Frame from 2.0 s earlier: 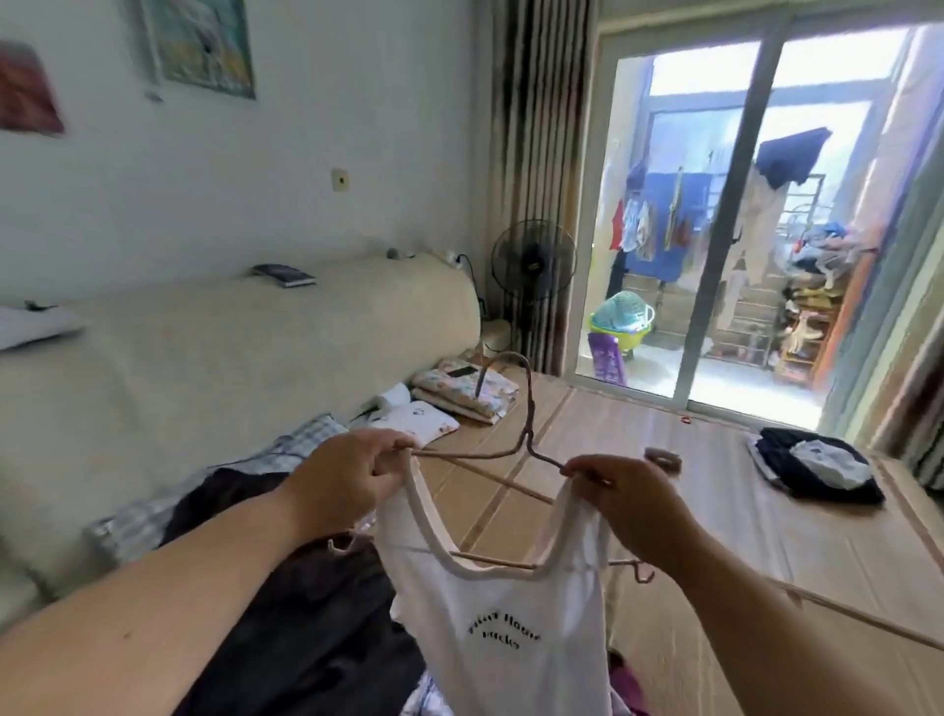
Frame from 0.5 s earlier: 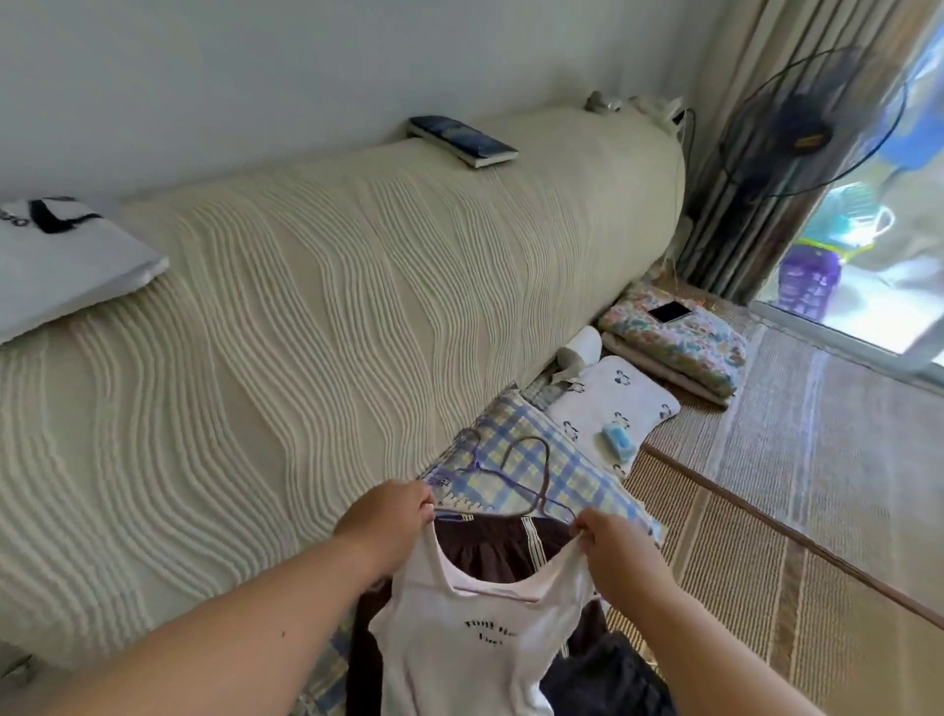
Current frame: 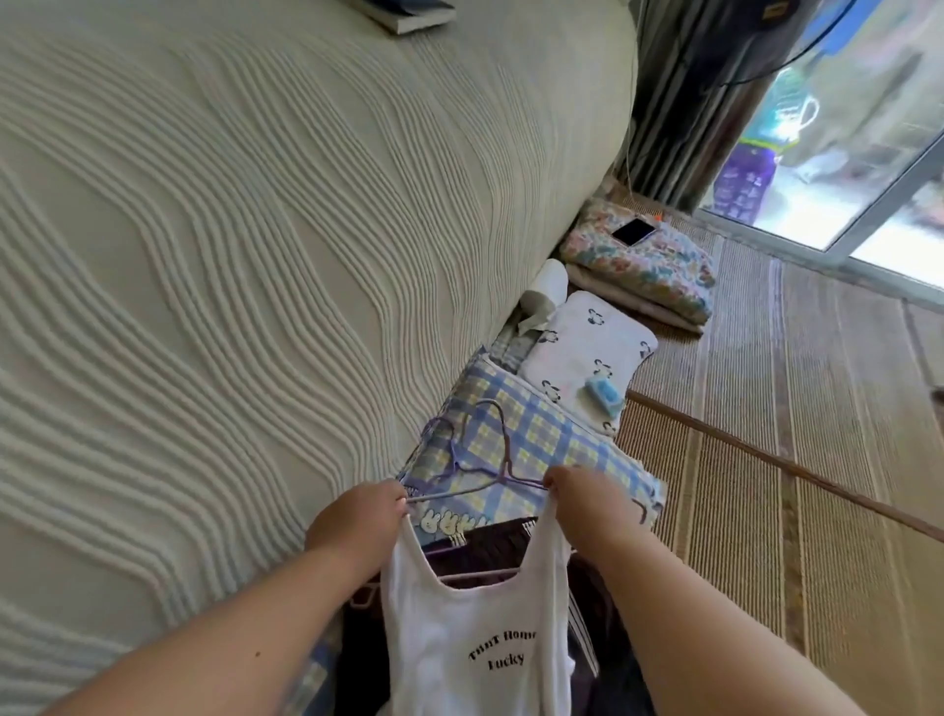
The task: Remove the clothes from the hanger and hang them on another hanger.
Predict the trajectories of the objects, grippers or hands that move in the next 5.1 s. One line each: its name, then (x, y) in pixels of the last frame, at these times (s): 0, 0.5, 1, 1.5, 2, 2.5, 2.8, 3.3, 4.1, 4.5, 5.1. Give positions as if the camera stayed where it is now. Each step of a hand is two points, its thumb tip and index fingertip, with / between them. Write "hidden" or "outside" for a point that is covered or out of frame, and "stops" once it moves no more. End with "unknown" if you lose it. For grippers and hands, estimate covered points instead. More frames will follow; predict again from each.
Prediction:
white lettered tank top on a hanger: (479, 657) (474, 676) (433, 656) stops
left hand: (401, 493)/(402, 506) (464, 525)/(458, 475) outside unknown
right hand: (571, 493)/(544, 476) (604, 561)/(600, 497) outside unknown

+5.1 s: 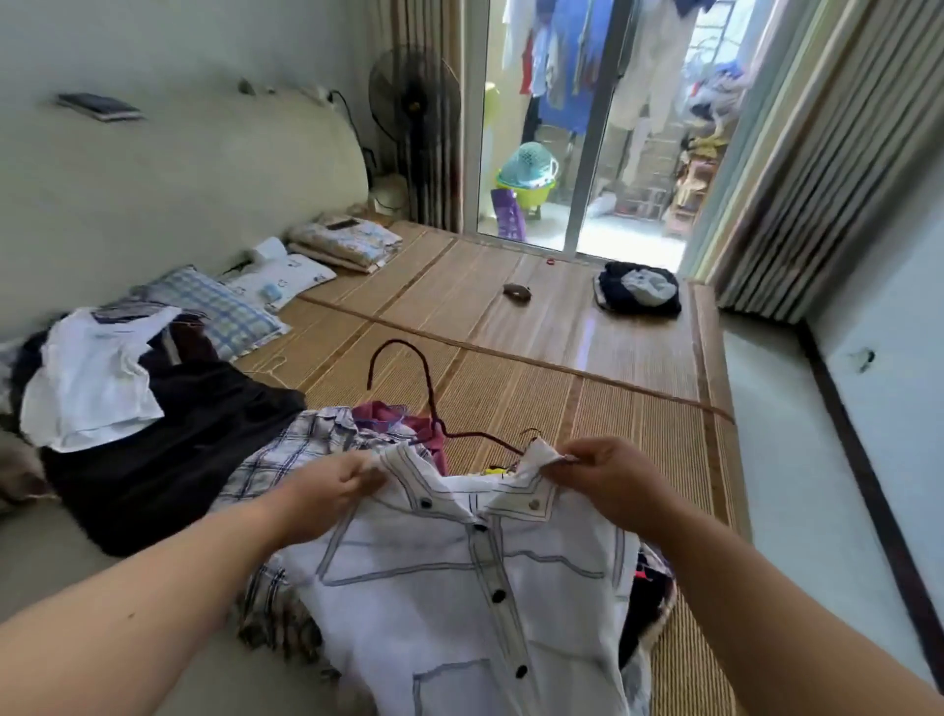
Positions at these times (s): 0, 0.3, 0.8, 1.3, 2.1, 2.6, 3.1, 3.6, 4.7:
white button-up shirt on a hanger: (479, 605) (328, 564) (234, 490) (322, 495) (332, 511) stops
red-trimmed camisole on a hanger: hidden (591, 591) (591, 591) (591, 591) (591, 591) (591, 591) (591, 591) (556, 602) (385, 465)
left hand: (395, 472)/(373, 493) (185, 353)/(166, 389) (171, 334)/(151, 359) (298, 365)/(286, 378) (363, 401)/(374, 383) (455, 473)/(477, 455) (539, 539)/(543, 518) (543, 554)/(546, 527) (301, 349)/(310, 370)
right hand: (542, 466)/(540, 477) (380, 389)/(380, 401) (283, 377)/(278, 383) (376, 396)/(373, 405) (400, 421)/(413, 404) (498, 497)/(512, 472) (611, 552)/(620, 533) (631, 538)/(630, 536) (458, 343)/(457, 355)

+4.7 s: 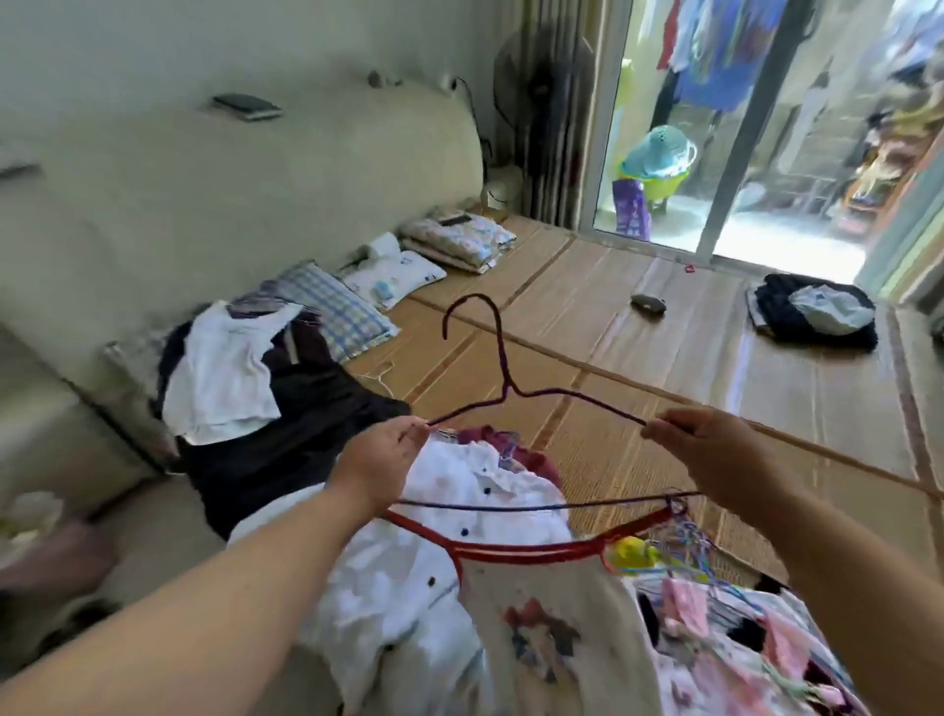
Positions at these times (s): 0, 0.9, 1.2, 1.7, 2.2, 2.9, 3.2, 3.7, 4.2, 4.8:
red-trimmed camisole on a hanger: (553, 635) (113, 436) (142, 362) (198, 356) (230, 368) (236, 363) stops
left hand: (433, 414)/(438, 436) outside (4, 214)/(22, 221) (133, 244)/(143, 247) (187, 268)/(196, 268) (249, 317)/(282, 306) (221, 449)/(274, 436) outside outside (734, 674)/(743, 645)
right hand: (643, 425)/(644, 445) (168, 273)/(165, 275) (178, 226)/(178, 230) (232, 254)/(234, 261) (249, 259)/(257, 256) (254, 329)/(292, 314) (216, 478)/(274, 465) outside outside outside/(861, 667)

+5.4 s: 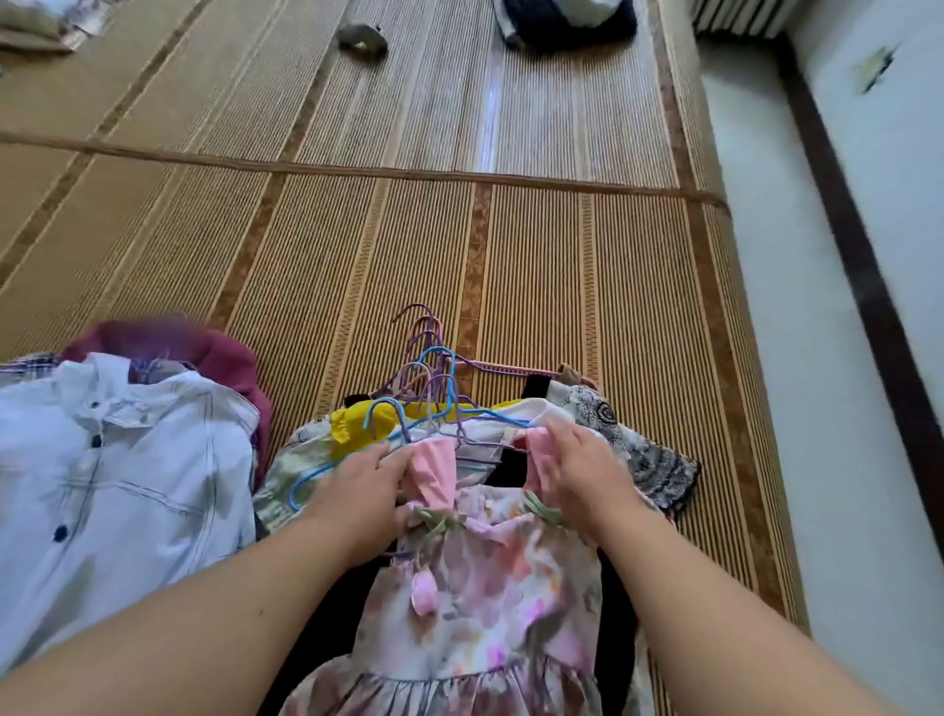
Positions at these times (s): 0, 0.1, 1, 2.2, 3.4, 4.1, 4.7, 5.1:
pink floral dress on a hanger: (479, 605) (481, 599) outside hidden outside outside outside outside
left hand: (422, 503)/(413, 440) (419, 501)/(398, 443) outside unknown
right hand: (536, 440)/(538, 434) (540, 449)/(541, 442) (246, 546)/(264, 505) unknown

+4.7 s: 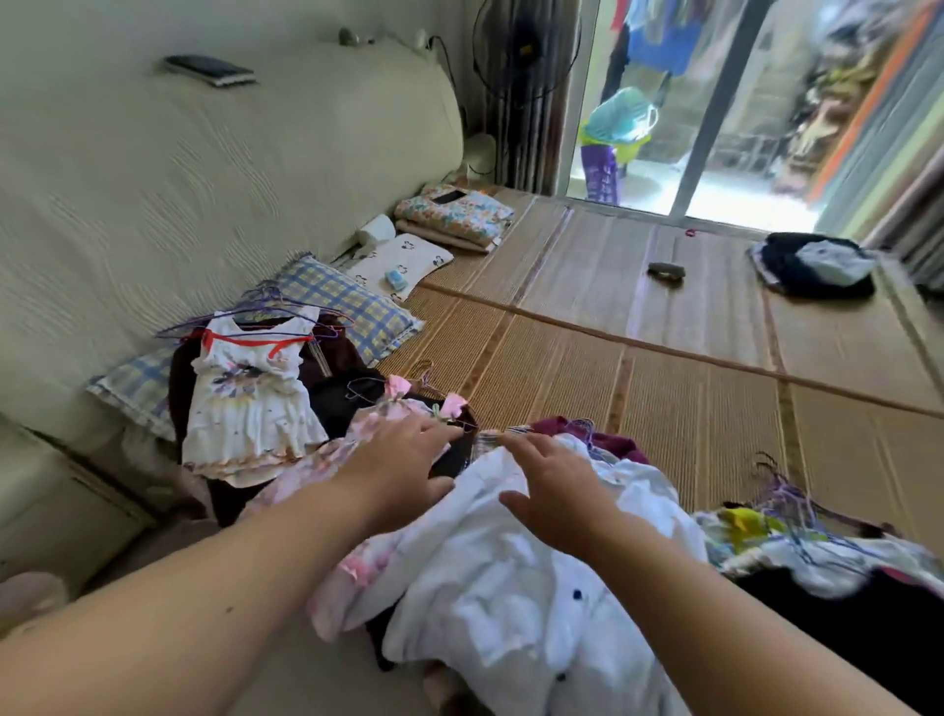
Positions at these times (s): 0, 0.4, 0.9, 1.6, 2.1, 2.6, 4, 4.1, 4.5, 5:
black T-shirt on a hanger: (855, 627) (855, 627) (855, 627) (855, 627) (812, 702) outside outside outside outside outside
left hand: (455, 480)/(460, 426) (838, 701)/(850, 601) outside (845, 605)/(819, 563) (811, 597)/(786, 563) (934, 611)/(911, 597) outside outside outside outside
right hand: (496, 487)/(495, 425) (849, 692)/(837, 594) outside (933, 608)/(915, 577) (939, 612)/(903, 588) outside outside outside outside outside

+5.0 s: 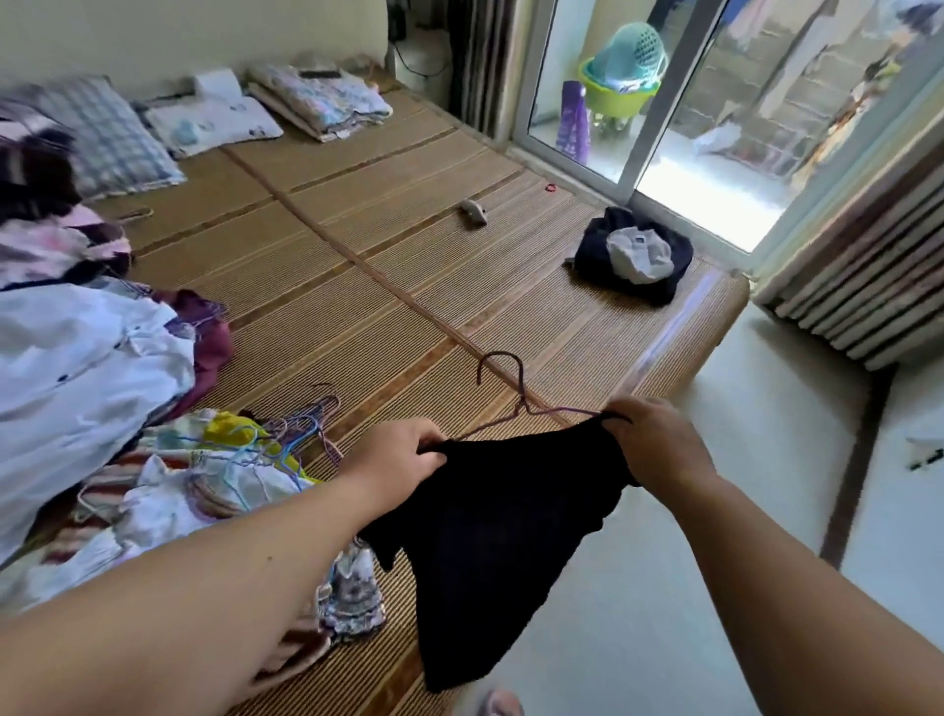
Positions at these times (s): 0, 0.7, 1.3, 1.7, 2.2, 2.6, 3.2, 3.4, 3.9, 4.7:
black T-shirt on a hanger: (494, 531) (484, 445) (466, 448) (466, 448) (466, 448) (466, 448) (466, 448) (466, 448) (466, 448) hidden
white dress with purple bow on a hanger: (133, 524) (133, 524) (133, 524) (133, 524) (133, 524) (124, 607) outside outside outside outside
left hand: (445, 454)/(446, 452) (420, 375)/(414, 366) (377, 419)/(363, 388) (176, 602)/(176, 550) (99, 643)/(113, 592) (164, 617)/(171, 576) outside outside unknown
right hand: (607, 415)/(592, 415) (497, 343)/(493, 345) (410, 390)/(394, 364) (232, 536)/(219, 491) (216, 577)/(227, 534) (229, 526)/(239, 519) (78, 520)/(63, 531) outside outside outside

